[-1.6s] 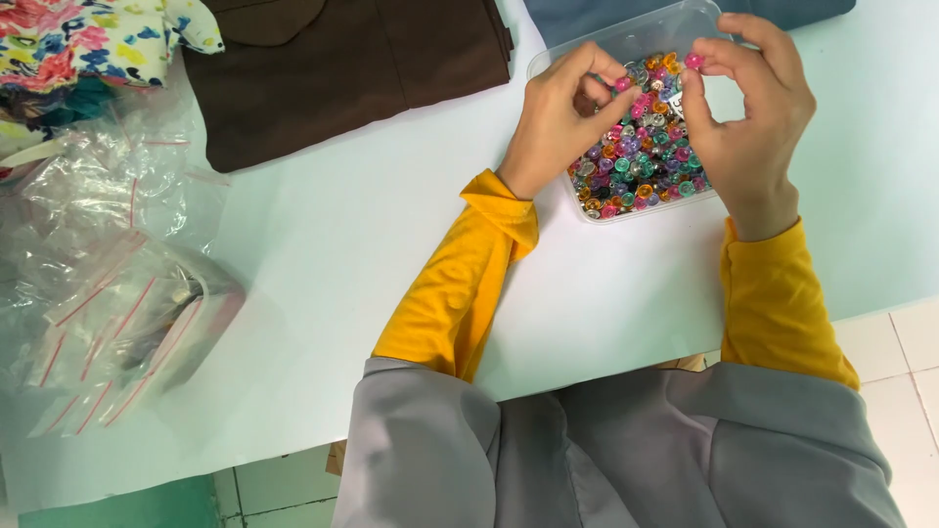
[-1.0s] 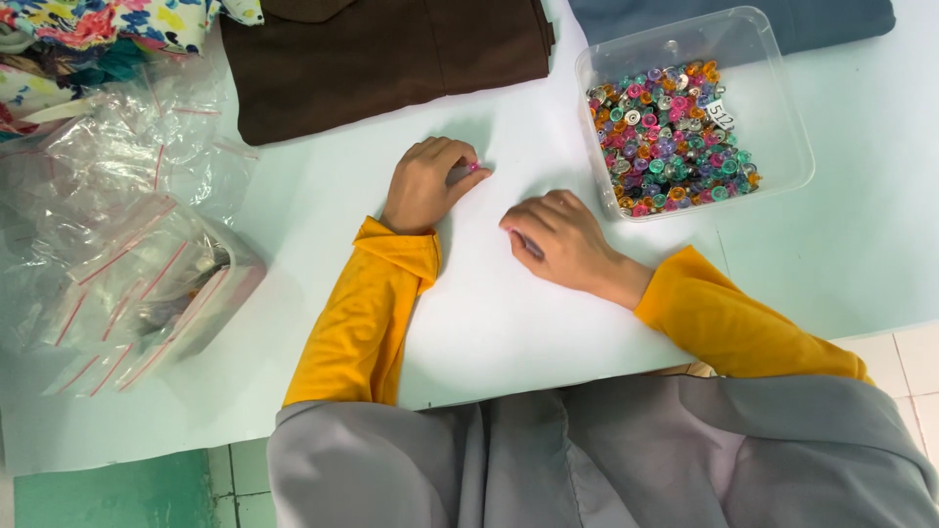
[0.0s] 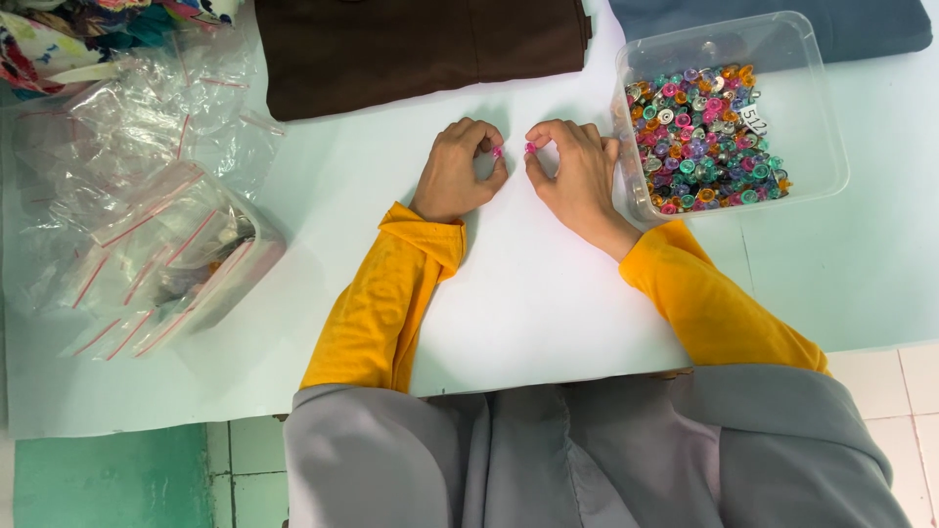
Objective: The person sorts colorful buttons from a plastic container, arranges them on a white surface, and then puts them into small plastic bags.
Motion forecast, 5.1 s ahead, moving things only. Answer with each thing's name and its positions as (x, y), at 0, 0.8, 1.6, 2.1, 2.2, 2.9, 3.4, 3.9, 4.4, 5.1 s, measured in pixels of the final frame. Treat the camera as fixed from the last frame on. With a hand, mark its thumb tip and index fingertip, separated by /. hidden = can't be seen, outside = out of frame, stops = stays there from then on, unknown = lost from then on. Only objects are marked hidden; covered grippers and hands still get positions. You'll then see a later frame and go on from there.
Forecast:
pink button: hidden hidden hidden (657, 56) (632, 67) (498, 127) (430, 157) stops
pink button: hidden hidden hidden (721, 75) (728, 70) (490, 186) (465, 152) stops
left hand: (500, 163)/(499, 148) (652, 145)/(658, 120) (666, 117)/(685, 108) (652, 59)/(665, 50) (613, 67)/(620, 56) (431, 146)/(427, 137) (431, 165)/(432, 152) (431, 171)/(430, 159) (431, 172)/(432, 160) (470, 183)/(468, 150)
right hand: (531, 158)/(531, 143) (706, 102)/(693, 72) (721, 102)/(705, 91) (747, 66)/(707, 82) (739, 76)/(716, 52) (480, 182)/(483, 177) (451, 153)/(457, 144) (456, 160)/(464, 150) (495, 159)/(497, 148) (536, 195)/(533, 166)

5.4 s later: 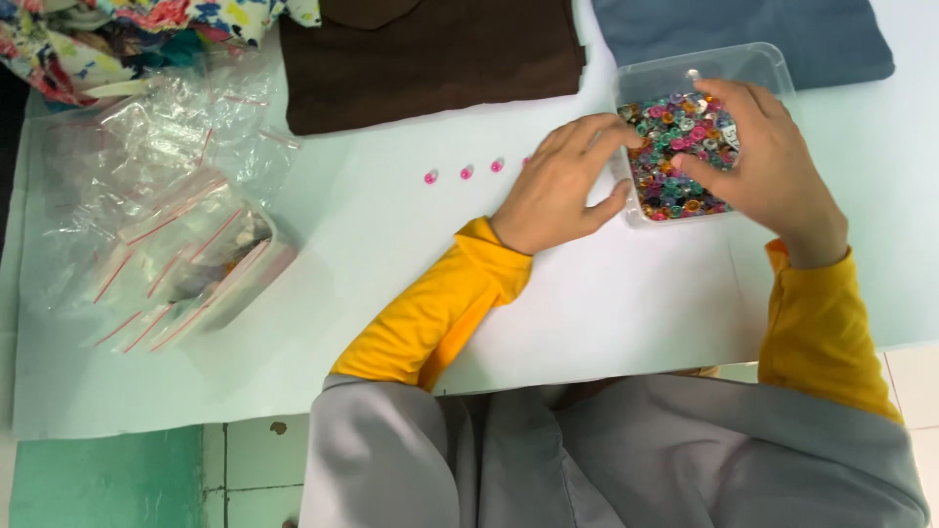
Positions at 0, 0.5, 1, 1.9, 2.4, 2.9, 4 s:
pink button: hidden hidden (703, 132) (701, 136) (710, 132) (702, 121) (516, 184)
left hand: (623, 183)/(638, 144) (650, 156)/(671, 139) (659, 109)/(676, 96) (690, 143)/(688, 118) (702, 136)/(705, 130) (690, 115)/(690, 109) (489, 185)/(494, 178)
right hand: (676, 159)/(697, 83) (699, 154)/(691, 134) (724, 122)/(703, 117) (713, 126)/(709, 106) (717, 131)/(710, 102) (712, 129)/(706, 122) (517, 187)/(512, 177)

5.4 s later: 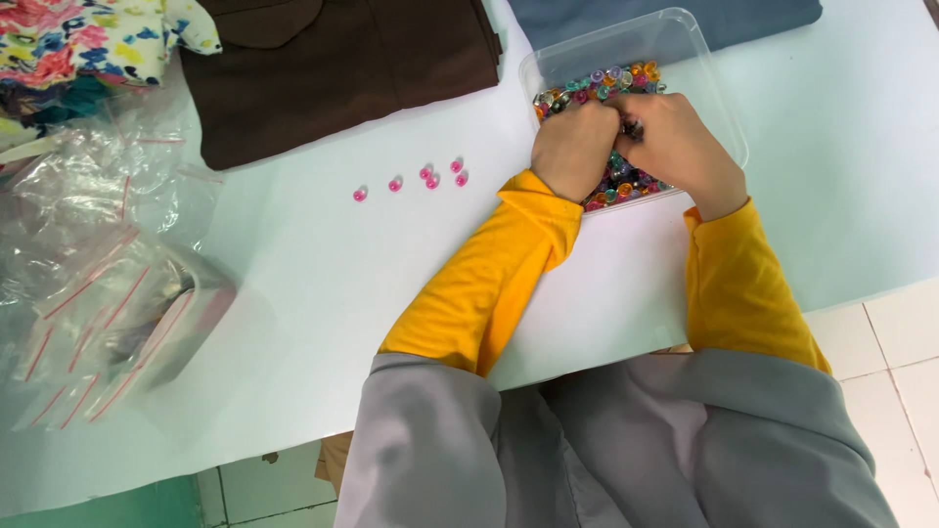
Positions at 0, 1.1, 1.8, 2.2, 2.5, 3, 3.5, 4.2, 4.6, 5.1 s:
pink button: hidden hidden (588, 108) (375, 170) (356, 198) (365, 211) (364, 203) stops
pink button: hidden hidden (668, 107) (516, 160) (412, 196) (400, 198) stops
left hand: (585, 133)/(597, 136) (596, 106)/(606, 89) (594, 107)/(585, 108) (371, 179)/(367, 167) (346, 212)/(345, 201) (354, 220)/(349, 199) (355, 220)/(347, 191) (590, 160)/(603, 161) (580, 160)/(590, 163) (585, 139)/(581, 148)
right hand: (625, 134)/(601, 116) (637, 99)/(621, 76) (683, 83)/(668, 114) (607, 104)/(583, 84) (402, 200)/(388, 195) (383, 201)/(368, 190) (397, 202)/(380, 186) (624, 180)/(623, 159) (610, 182)/(610, 165) (624, 170)/(609, 165)

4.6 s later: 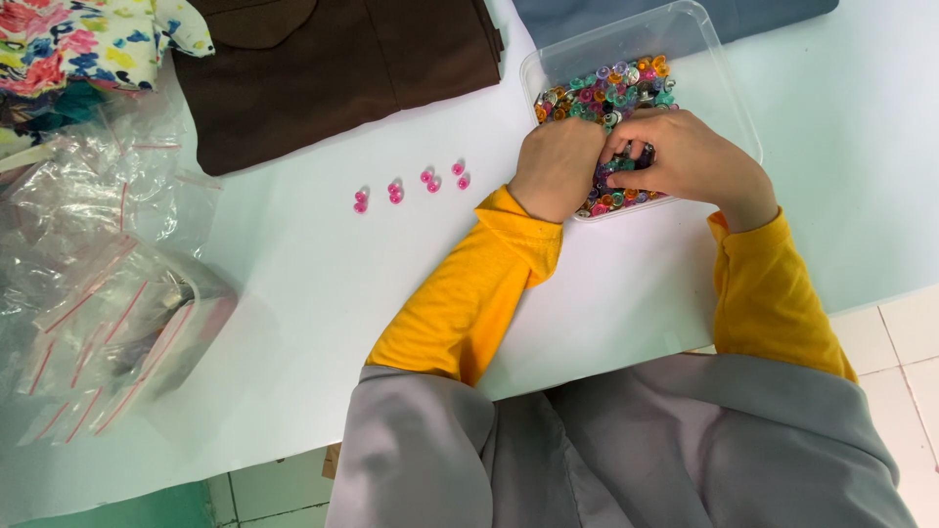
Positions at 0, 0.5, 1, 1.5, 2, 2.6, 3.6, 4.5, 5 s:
pink button: hidden hidden (601, 142) (377, 172) (315, 220) (323, 215) stops
pink button: hidden hidden hidden (578, 106) (302, 198) (301, 218) hidden hidden (312, 211)
small clear zip bag: hidden hidden hidden hidden hidden hidden (266, 211) (350, 240) (350, 245)
left hand: (579, 160)/(589, 163) (583, 139)/(579, 149) (603, 148)/(601, 143) (388, 173)/(374, 170) (316, 230)/(301, 212) (328, 235)/(303, 212) (311, 233)/(309, 229) (378, 251)/(342, 210) (380, 252)/(343, 215)
right hand: (609, 184)/(609, 166) (623, 172)/(608, 167) (613, 162)/(622, 162) (590, 109)/(574, 101) (324, 197)/(319, 192) (315, 210)/(303, 203) (332, 234)/(320, 223) (372, 239)/(367, 243) (372, 242)/(373, 221)

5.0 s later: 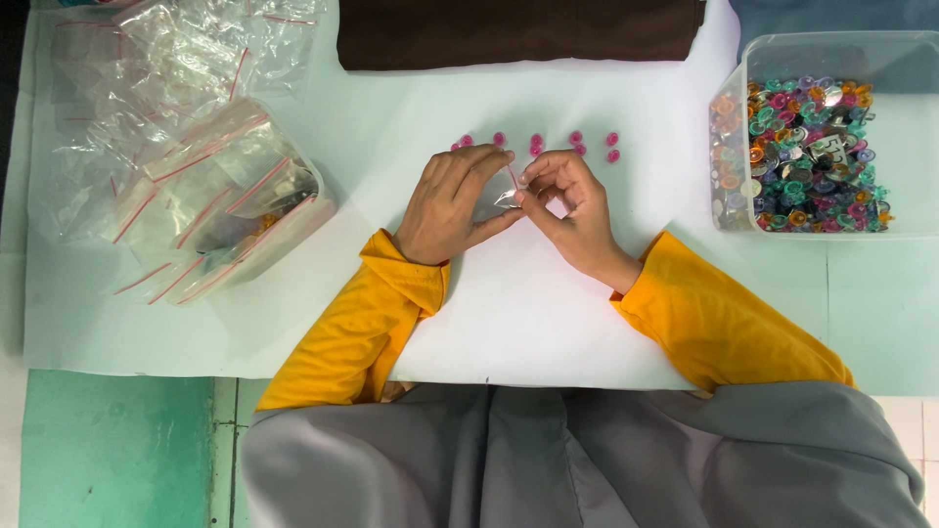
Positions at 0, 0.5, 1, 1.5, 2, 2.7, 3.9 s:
small clear zip bag: (496, 188) (497, 183) (500, 183) (502, 183) (507, 193) (507, 187) (445, 141)
left hand: (520, 205)/(510, 154) (520, 198)/(505, 145) (516, 195)/(508, 152) (513, 194)/(511, 160) (517, 202)/(522, 166) (514, 190)/(522, 146) (464, 152)/(436, 106)
right hand: (518, 192)/(530, 170) (524, 183)/(523, 171) (528, 182)/(524, 171) (515, 187)/(515, 170) (520, 190)/(518, 188) (529, 187)/(525, 189) (530, 187)/(526, 171)

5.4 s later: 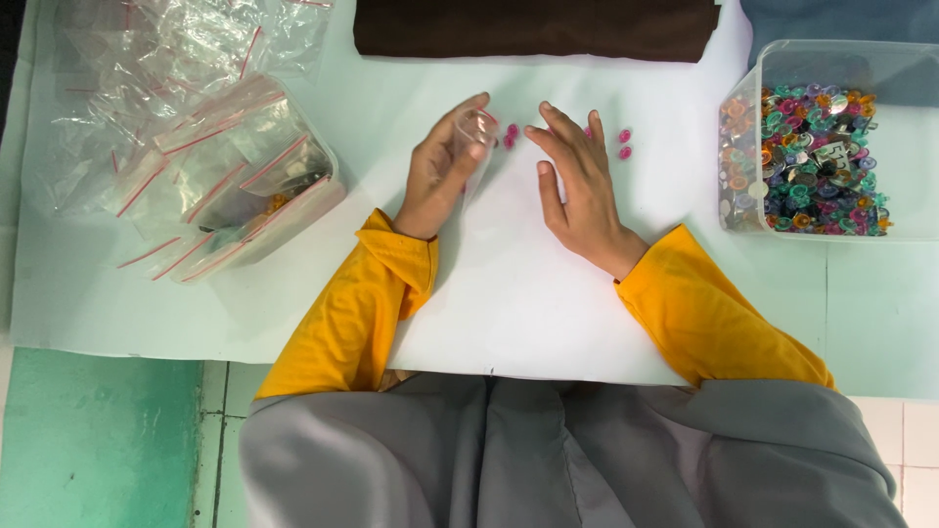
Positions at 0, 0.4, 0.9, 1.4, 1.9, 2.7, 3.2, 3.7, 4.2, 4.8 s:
pink button: (588, 132) (588, 132) (588, 132) (588, 132) (588, 132) (588, 132) (588, 132) (588, 132) (583, 138) (617, 140)
pink button: (512, 131) (516, 140) (522, 152) (528, 165) (493, 221) hidden hidden hidden hidden hidden
pink button: (549, 132) (549, 132) (549, 132) (549, 132) hidden hidden (617, 149) hidden hidden hidden
pink button: hidden (450, 176) (478, 224) (484, 250) (481, 234) hidden hidden hidden hidden hidden
pink button: hidden (460, 178) (485, 226) (491, 254) (489, 236) hidden hidden hidden hidden hidden
small clear zip bag: (472, 150) (430, 142) (485, 183) (497, 216) (494, 194) (499, 185) (582, 195) (587, 183) (536, 129) (566, 155)
left hand: (480, 145)/(482, 102) (391, 94)/(445, 88) (475, 133)/(525, 153) (503, 169)/(537, 195) (479, 143)/(532, 165) (491, 135)/(535, 154) (594, 149)/(626, 176) (587, 133)/(629, 153) (508, 79)/(553, 69) (551, 106)/(596, 110)
right hand: (546, 162)/(526, 132) (515, 171)/(499, 167) (565, 142)/(559, 131) (533, 180)/(533, 168) (550, 162)/(546, 133) (596, 168)/(598, 155) (627, 157)/(627, 146) (666, 161)/(651, 132) (595, 161)/(583, 154) (625, 147)/(620, 145)

